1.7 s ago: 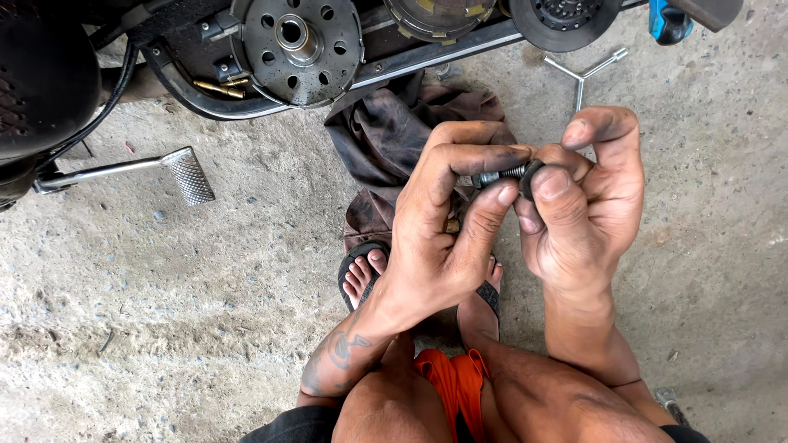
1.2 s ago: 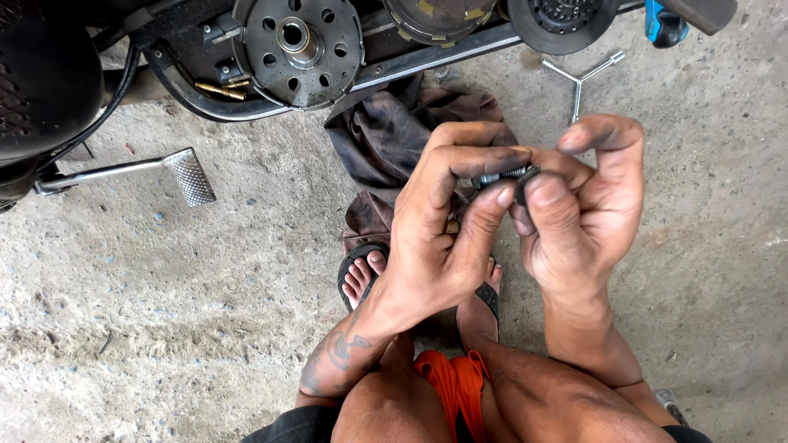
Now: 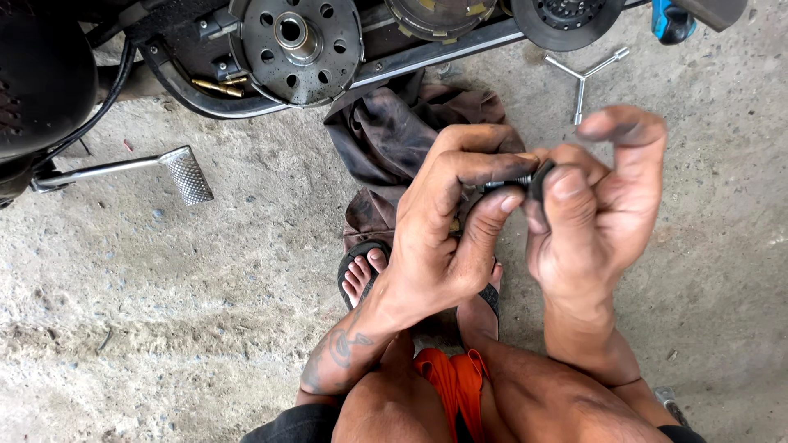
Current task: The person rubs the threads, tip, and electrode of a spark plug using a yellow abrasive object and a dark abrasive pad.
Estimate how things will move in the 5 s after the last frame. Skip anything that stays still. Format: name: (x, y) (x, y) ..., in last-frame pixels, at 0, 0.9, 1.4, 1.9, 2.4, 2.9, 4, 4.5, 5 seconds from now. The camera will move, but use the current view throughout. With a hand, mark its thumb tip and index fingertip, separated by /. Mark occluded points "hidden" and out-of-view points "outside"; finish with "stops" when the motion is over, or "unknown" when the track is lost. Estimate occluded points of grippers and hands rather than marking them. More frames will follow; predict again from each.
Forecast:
spark plug: (502, 185) (508, 188) (503, 189) (500, 180) (498, 175) (498, 181) (498, 177) (503, 185) (483, 165)
dark abrasive pad: (540, 180) (593, 161) (537, 196) (528, 192) (521, 187) (531, 182) (521, 191) (547, 171) (574, 149)
left hand: (511, 195)/(520, 162) (510, 197)/(519, 172) (510, 198)/(517, 174) (506, 191)/(511, 164) (506, 185)/(511, 159) (508, 189)/(512, 163) (504, 192)/(511, 164) (507, 195)/(515, 170) (489, 184)/(490, 140)
right hand: (564, 170)/(590, 137) (621, 147)/(625, 101) (559, 178)/(564, 131) (549, 175)/(561, 123) (543, 173)/(563, 123) (552, 174)/(580, 131) (544, 183)/(569, 130) (572, 162)/(608, 105) (583, 155)/(580, 133)

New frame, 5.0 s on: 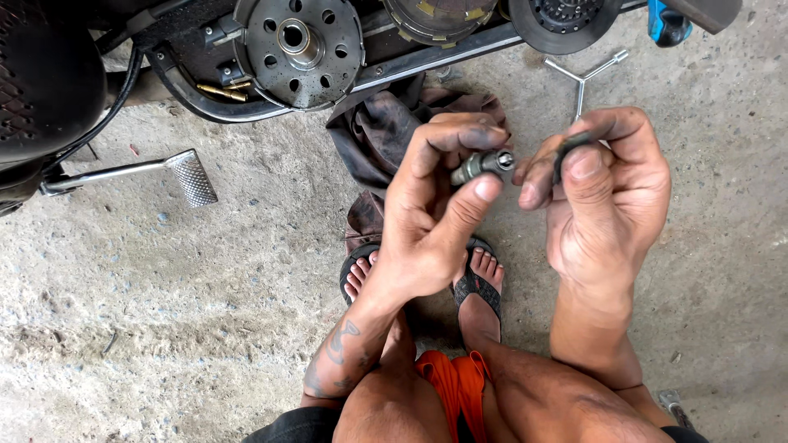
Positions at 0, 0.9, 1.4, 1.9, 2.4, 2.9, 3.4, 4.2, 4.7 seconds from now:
spark plug: (483, 166) (484, 185) (489, 190) (490, 187) (490, 185) (488, 179) (485, 174) (484, 169) (491, 173)
dark abrasive pad: (571, 150) (536, 205) (520, 209) (524, 201) (523, 196) (522, 185) (520, 177) (521, 182) (527, 184)
left hand: (488, 184)/(489, 141) (482, 197)/(502, 170) (488, 203)/(511, 181) (494, 200)/(511, 181) (496, 195)/(511, 178) (498, 188)/(505, 173) (498, 179)/(507, 166) (494, 184)/(502, 157) (504, 185)/(510, 166)
right hand: (580, 156)/(578, 134) (548, 208)/(560, 187) (533, 190)/(541, 180) (538, 177)/(563, 154) (536, 172)/(558, 148) (534, 163)/(553, 136) (535, 150)/(553, 128) (535, 167)/(551, 135) (542, 172)/(552, 132)

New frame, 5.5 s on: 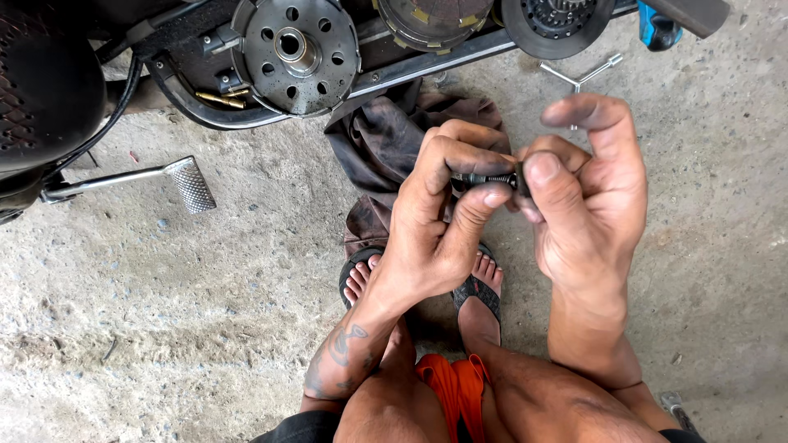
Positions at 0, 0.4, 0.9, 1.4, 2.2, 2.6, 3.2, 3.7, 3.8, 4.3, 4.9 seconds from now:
spark plug: (484, 180) (475, 173) (484, 183) (505, 185) (481, 171) (484, 170) (486, 173) (488, 174) (481, 164) (469, 164) (472, 163)
dark abrasive pad: (523, 181) (530, 190) (519, 198) (528, 192) (516, 173) (520, 170) (518, 168) (519, 168) (520, 171) (538, 178) (519, 187)
left hand: (499, 190)/(503, 169) (475, 186)/(487, 163) (494, 196)/(496, 171) (512, 209)/(488, 185) (498, 189)/(490, 157) (500, 188)/(486, 155) (505, 185)/(490, 158) (508, 186)/(492, 164) (497, 176)/(478, 153) (478, 182)/(461, 150) (481, 180)/(486, 147)
right hand: (538, 158)/(556, 120) (551, 175)/(561, 130) (533, 183)/(550, 135) (539, 169)/(536, 127) (528, 153)/(536, 107) (531, 153)/(537, 110) (529, 146)/(540, 102) (533, 147)/(541, 101) (531, 151)/(540, 107) (555, 157)/(558, 115) (535, 178)/(531, 166)

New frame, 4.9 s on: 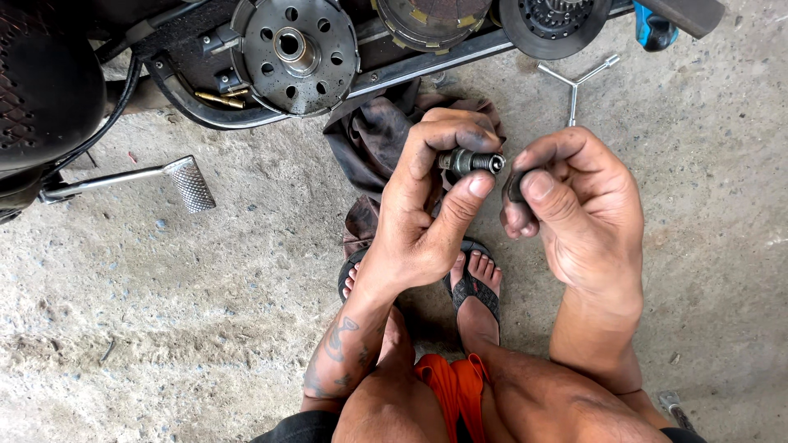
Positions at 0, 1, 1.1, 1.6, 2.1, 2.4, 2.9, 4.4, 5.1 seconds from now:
spark plug: (470, 161) (452, 157) (449, 157) (444, 154) (442, 159) (445, 160) (441, 158) (450, 149) (472, 149)
dark abrasive pad: (517, 186) (502, 153) (499, 153) (494, 152) (486, 167) (490, 165) (490, 138) (523, 133) (517, 152)
left hand: (480, 178)/(484, 145) (486, 157)/(481, 151) (484, 157)/(478, 149) (485, 155)/(475, 151) (477, 159)/(476, 152) (478, 162)/(479, 149) (476, 151)/(474, 156) (486, 159)/(483, 120) (491, 161)/(487, 132)
right hand: (533, 177)/(529, 165) (527, 148)/(506, 141) (523, 147)/(500, 146) (510, 162)/(500, 133) (501, 181)/(498, 152) (505, 173)/(514, 146) (500, 150)/(529, 121) (530, 133)/(543, 127) (535, 134)/(531, 165)

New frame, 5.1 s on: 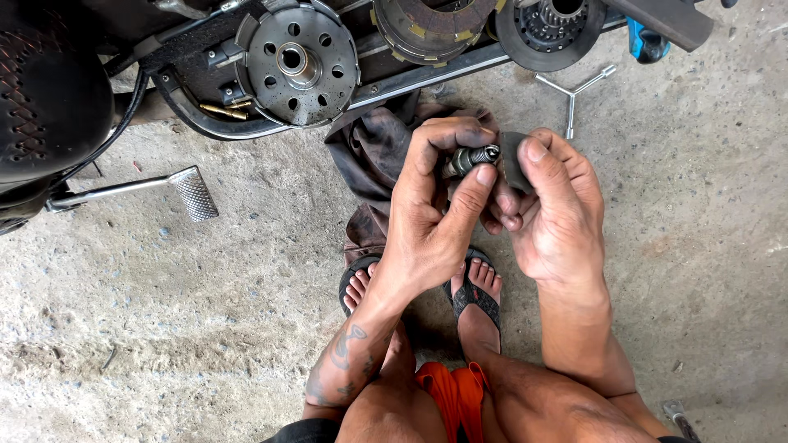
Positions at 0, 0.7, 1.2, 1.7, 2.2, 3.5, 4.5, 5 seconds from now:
spark plug: (469, 159) (470, 160) (472, 162) (471, 170) (475, 172) (488, 186) stops
dark abrasive pad: (513, 161) (510, 162) (510, 171) (511, 176) (519, 175) (532, 174) (531, 183) (523, 180)
left hand: (488, 171)/(483, 143) (485, 172)/(479, 144) (478, 170)/(482, 148) (481, 178)/(481, 161) (484, 180)/(488, 164) (497, 196)/(504, 179) (496, 192)/(505, 177) (493, 193)/(496, 176)
right hand: (531, 144)/(528, 174) (527, 145)/(520, 174) (527, 155)/(525, 180) (525, 157)/(512, 172) (537, 153)/(522, 173) (542, 152)/(538, 169) (540, 158)/(534, 178) (532, 156)/(529, 178)

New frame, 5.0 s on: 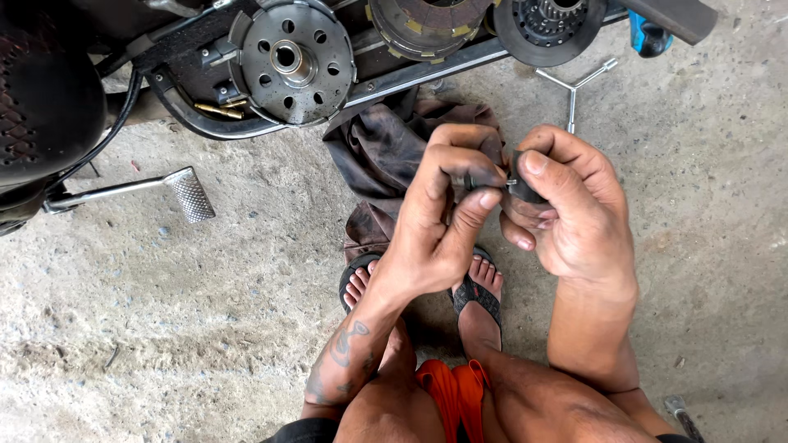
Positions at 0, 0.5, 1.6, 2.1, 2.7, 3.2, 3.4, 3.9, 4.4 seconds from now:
dark abrasive pad: (521, 180) (514, 186) (513, 187) (510, 190) (513, 197) (515, 188) (517, 198) (519, 202) (513, 195)
left hand: (489, 194)/(493, 177) (477, 189)/(468, 169) (481, 192)/(460, 177) (479, 191)/(461, 175) (479, 192)/(461, 175) (477, 194)/(462, 179) (476, 190)/(458, 173) (476, 204)/(458, 187) (478, 199)/(459, 179)
right hand: (529, 155)/(526, 178) (520, 160)/(518, 180) (519, 164)/(514, 184) (525, 170)/(521, 191) (526, 175)/(525, 203) (526, 167)/(523, 186) (532, 177)/(529, 200) (532, 177)/(523, 202) (528, 174)/(519, 199)

